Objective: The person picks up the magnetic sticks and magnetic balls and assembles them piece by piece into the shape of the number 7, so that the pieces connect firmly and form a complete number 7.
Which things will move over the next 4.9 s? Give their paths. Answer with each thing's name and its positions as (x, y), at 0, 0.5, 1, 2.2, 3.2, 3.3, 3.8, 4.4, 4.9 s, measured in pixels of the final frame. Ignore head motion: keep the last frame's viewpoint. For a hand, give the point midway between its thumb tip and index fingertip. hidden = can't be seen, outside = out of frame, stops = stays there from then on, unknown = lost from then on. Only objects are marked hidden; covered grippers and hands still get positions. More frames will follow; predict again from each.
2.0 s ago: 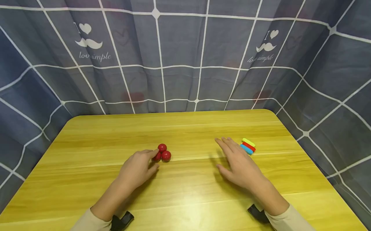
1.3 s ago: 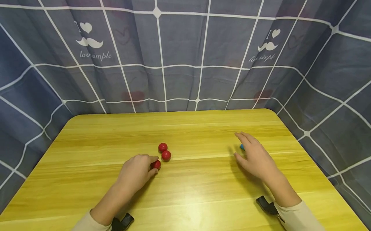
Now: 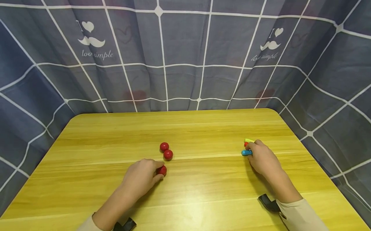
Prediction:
red magnetic ball: (162, 171) (164, 173) hidden (167, 173) (170, 168) (172, 168) (176, 168) stops
blue magnetic stick: (247, 153) (246, 154) (239, 154) (217, 163) (201, 165) (200, 165) (193, 167) (187, 168) (183, 167)
right hand: (247, 154) (245, 157) (238, 157) (214, 165) (198, 167) (197, 167) (189, 170) (184, 170) (181, 156)

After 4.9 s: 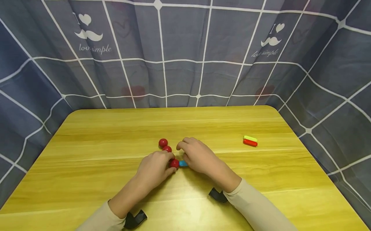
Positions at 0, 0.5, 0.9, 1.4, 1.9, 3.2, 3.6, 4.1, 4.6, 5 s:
red magnetic ball: (174, 164) (174, 164) (174, 164) (172, 163) (170, 158) (172, 155) stops
red magnetic ball: (168, 150) (168, 149) (171, 151) (178, 150) (195, 150) (196, 155) stops
blue magnetic stick: (184, 164) (184, 164) (184, 164) (184, 164) (182, 157) stops
left hand: (173, 169) (173, 168) (172, 169) (171, 167) (168, 162) (171, 158) stops
right hand: (180, 153) (165, 150) (167, 152) (177, 152) (194, 152) (195, 156) (196, 156) (236, 136) (248, 140) (247, 143)

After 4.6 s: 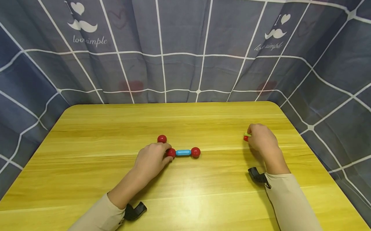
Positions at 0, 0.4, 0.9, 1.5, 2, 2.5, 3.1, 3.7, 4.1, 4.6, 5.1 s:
red magnetic stick: (246, 139) (246, 138) (241, 142) (236, 143) (221, 146) (206, 156) (202, 168) (198, 166) (196, 165) stops
right hand: (249, 137) (248, 141) (242, 145) (239, 145) (221, 149) (207, 159) (201, 167) (198, 166) (199, 163) (201, 162) (233, 134)

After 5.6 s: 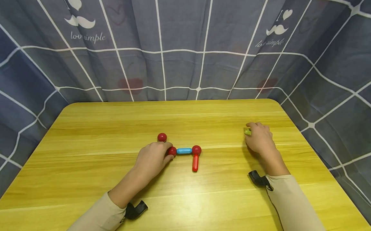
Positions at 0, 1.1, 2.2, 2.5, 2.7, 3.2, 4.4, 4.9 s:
yellow-green magnetic stick: (248, 132) (243, 136) (222, 148) (219, 152) (216, 156) (210, 165) (200, 180) (196, 181)
right hand: (247, 131) (241, 137) (220, 151) (217, 155) (214, 159) (209, 169) (200, 185) (197, 184)

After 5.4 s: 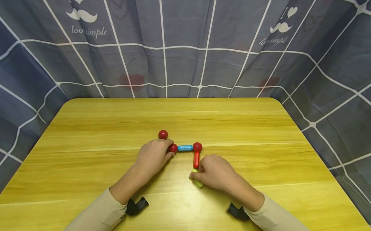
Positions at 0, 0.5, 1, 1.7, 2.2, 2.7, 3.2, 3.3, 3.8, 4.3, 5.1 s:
red magnetic ball: (163, 135) (163, 135) (163, 135) (163, 135) (163, 135) (163, 135) (163, 135) (163, 135) (163, 135) (164, 135) (160, 145)
yellow-green magnetic stick: (198, 178) (192, 182) (193, 184) (194, 182) (195, 180) (195, 176) stops
left hand: (171, 152) (171, 152) (171, 152) (171, 152) (171, 152) (171, 152) (172, 154) (172, 154) (169, 149) (163, 134) (160, 148)
right hand: (197, 180) (190, 188) (189, 187) (195, 188) (196, 189) (196, 186) (194, 185) (194, 185) (201, 169) (201, 157) (193, 170)

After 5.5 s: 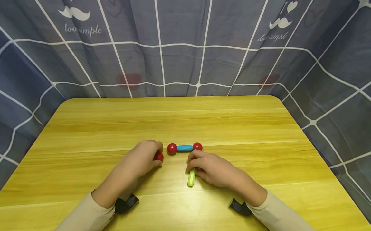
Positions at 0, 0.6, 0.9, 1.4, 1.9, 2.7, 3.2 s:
red magnetic ball: (159, 158) (166, 172) (170, 177) (178, 181) (184, 184) (187, 186) (187, 186)
yellow-green magnetic stick: (192, 177) (190, 176) (189, 173) (187, 170) stops
left hand: (159, 162) (164, 177) (169, 182) (177, 185) (181, 184) (166, 150) (166, 150)
right hand: (189, 174) (187, 175) (186, 172) (184, 168) (185, 168) (186, 169) (192, 160)

